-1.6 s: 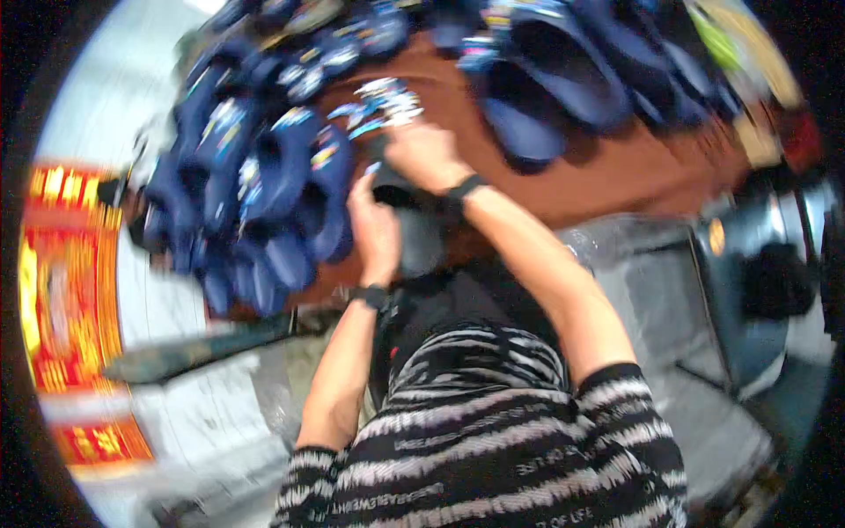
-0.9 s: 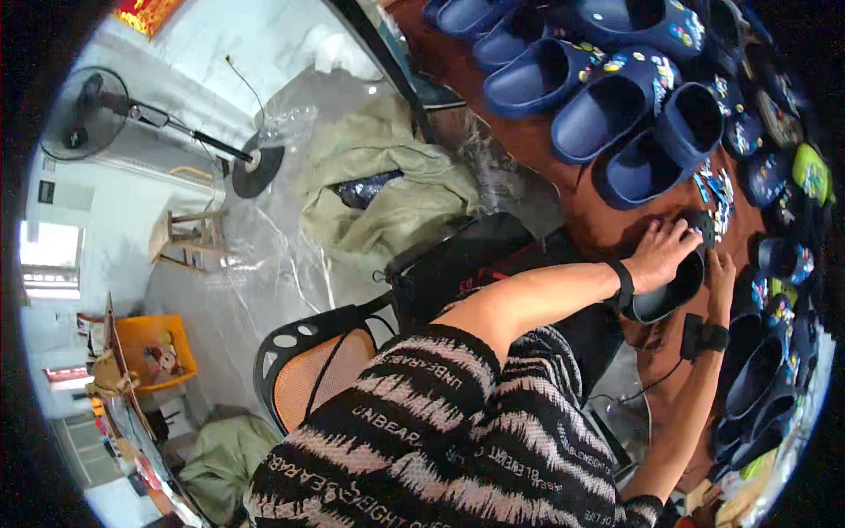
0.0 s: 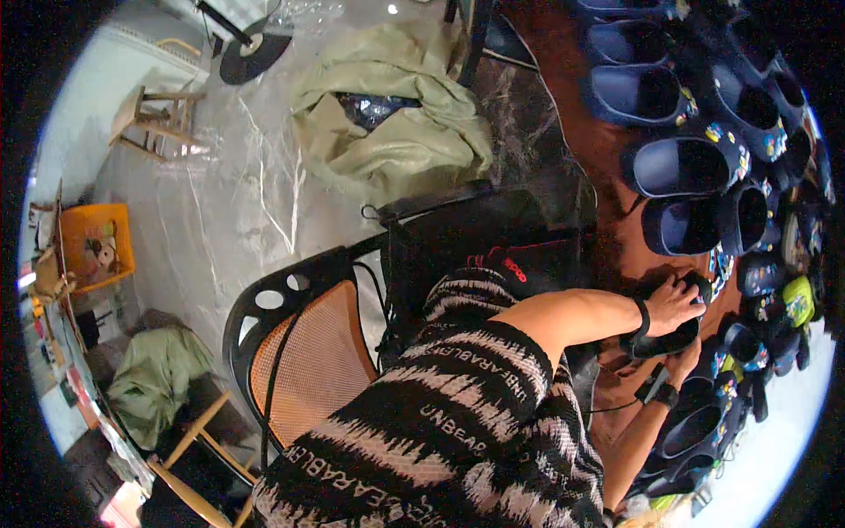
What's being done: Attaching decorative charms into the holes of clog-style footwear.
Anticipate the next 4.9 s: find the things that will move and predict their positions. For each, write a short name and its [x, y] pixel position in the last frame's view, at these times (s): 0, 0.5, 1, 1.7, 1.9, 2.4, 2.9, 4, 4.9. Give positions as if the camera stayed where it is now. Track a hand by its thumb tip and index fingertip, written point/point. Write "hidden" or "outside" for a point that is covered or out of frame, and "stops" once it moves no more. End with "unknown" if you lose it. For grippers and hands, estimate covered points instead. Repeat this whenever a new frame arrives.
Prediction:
black clog: [667, 317] [675, 319] [670, 308] [668, 306] [669, 307] [668, 307] [699, 322] [678, 316] [672, 308]
left hand: [680, 321]/[700, 307] [694, 318]/[706, 307] [673, 308]/[703, 297] [671, 291]/[699, 295] [670, 290]/[698, 294] [669, 291]/[698, 294] [693, 303]/[718, 301] [679, 303]/[704, 287] [669, 288]/[700, 288]
right hand: [681, 336]/[687, 325] [699, 328]/[702, 316] [696, 320]/[697, 312] [694, 303]/[688, 309] [694, 303]/[692, 307] [692, 305]/[688, 306] [725, 314]/[718, 309] [694, 290]/[695, 279] [692, 320]/[692, 312]

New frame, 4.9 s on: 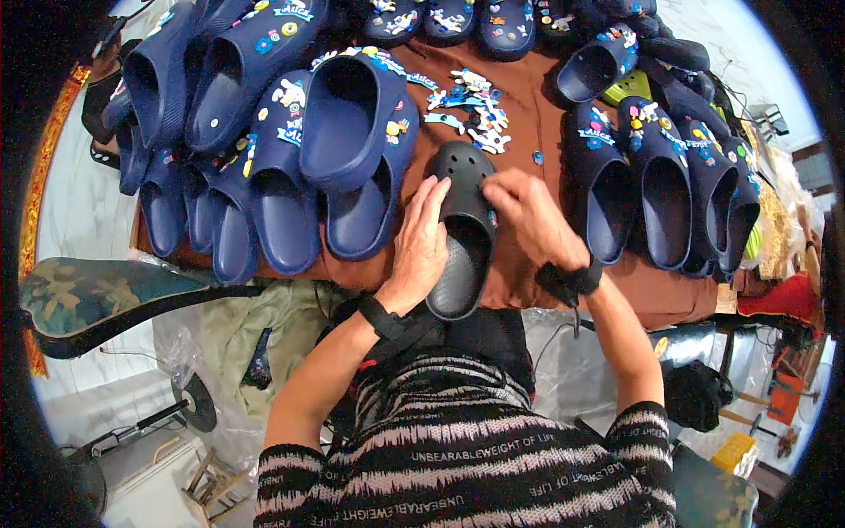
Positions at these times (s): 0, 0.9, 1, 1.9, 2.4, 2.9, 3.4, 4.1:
white cartoon character charm: hidden hidden hidden [483, 133] [476, 162] [474, 166] [468, 170] [470, 160]
left hand: [435, 225]/[445, 180] [436, 229]/[448, 184] [442, 230]/[450, 185] [439, 229]/[446, 187] [441, 229]/[448, 187] [439, 231]/[450, 188] [438, 229]/[450, 187] [459, 200]/[462, 186]
right hand: [489, 195]/[485, 187] [487, 92]/[492, 92] [481, 77]/[485, 75] [487, 128]/[491, 136] [483, 161]/[495, 169] [476, 165]/[499, 181] [471, 172]/[504, 174] [468, 163]/[493, 168]

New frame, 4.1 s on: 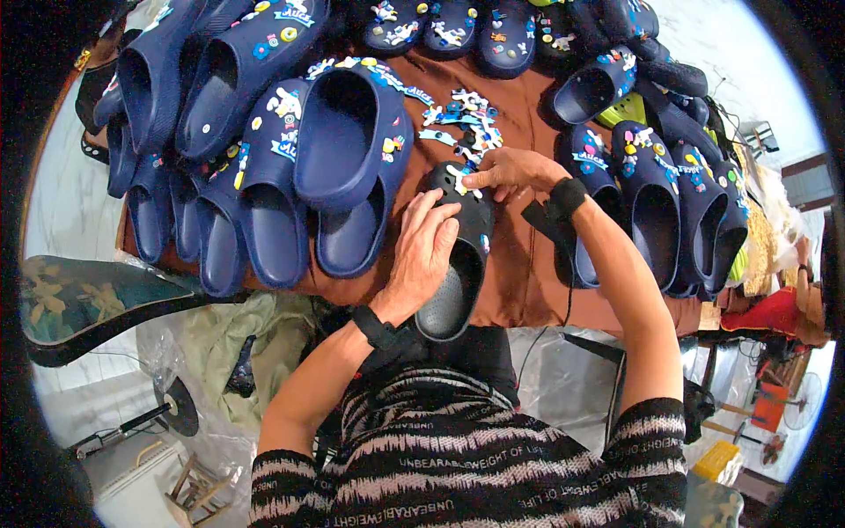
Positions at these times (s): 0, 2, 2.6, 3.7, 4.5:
white cartoon character charm: [461, 178] [478, 161] [458, 174] [464, 156] [472, 157]
right hand: [459, 182]/[482, 187] [489, 169]/[490, 168] [475, 188]/[478, 184] [480, 175]/[485, 170] [477, 173]/[486, 168]

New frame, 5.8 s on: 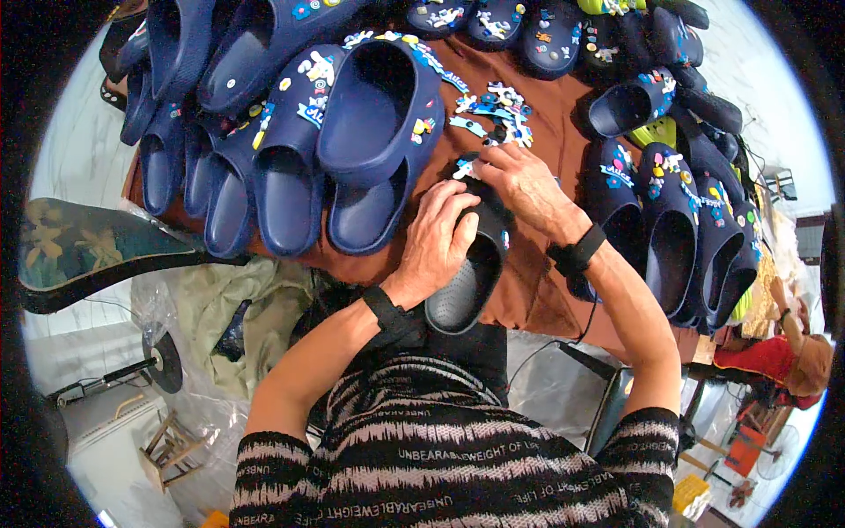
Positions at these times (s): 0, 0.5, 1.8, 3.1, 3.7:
white cartoon character charm: [463, 168] [465, 169] [474, 160] [441, 162] [460, 117]
right hand: [491, 184]/[479, 172] [483, 188]/[476, 173] [546, 152]/[539, 148] [458, 153]/[469, 146] [460, 128]/[469, 118]

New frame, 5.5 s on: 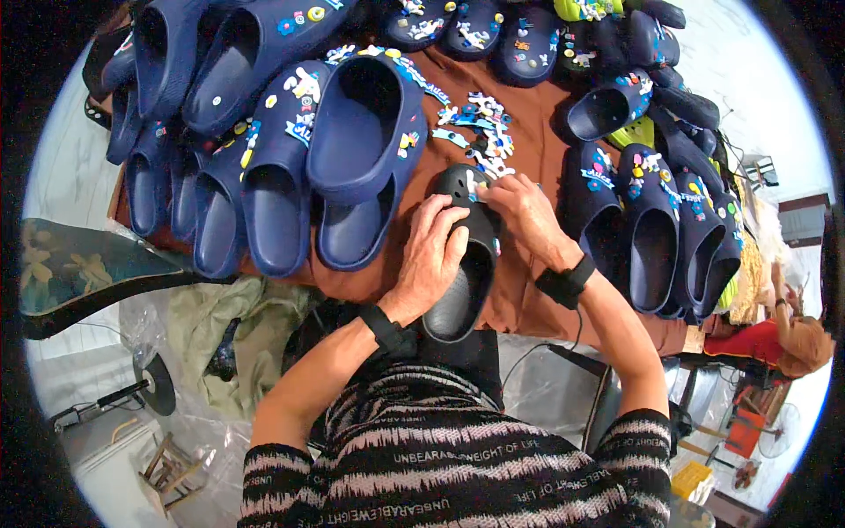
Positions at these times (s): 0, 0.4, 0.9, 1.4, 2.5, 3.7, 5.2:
white cartoon character charm: [473, 185] [473, 183] [470, 185] [470, 179] [481, 162] [474, 179] [479, 183]
right hand: [495, 204]/[482, 192] [485, 206]/[483, 185] [493, 208]/[477, 192] [489, 198]/[480, 187] [494, 181]/[489, 170] [488, 196]/[482, 183] [476, 189]/[482, 165]

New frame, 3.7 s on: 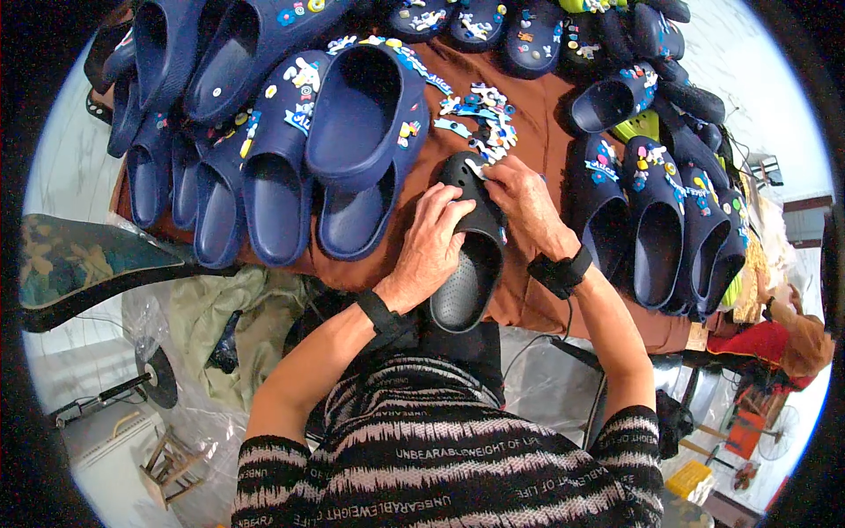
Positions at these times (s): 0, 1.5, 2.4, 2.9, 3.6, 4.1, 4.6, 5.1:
small blue charm: [539, 179] [539, 179] [539, 179] [518, 189] [497, 191] [487, 188] [482, 186] [478, 189]
left hand: [458, 235]/[471, 205] [456, 236]/[471, 209] [446, 232]/[463, 207] [445, 232]/[461, 206] [453, 234]/[462, 206] [463, 206]/[463, 171] [459, 208]/[468, 178] [458, 206]/[467, 179]
right hand: [491, 187]/[485, 174] [479, 180]/[485, 157] [546, 171]/[550, 173] [514, 195]/[525, 192] [500, 199]/[504, 191] [492, 195]/[498, 190] [490, 196]/[495, 193] [489, 211]/[486, 203]

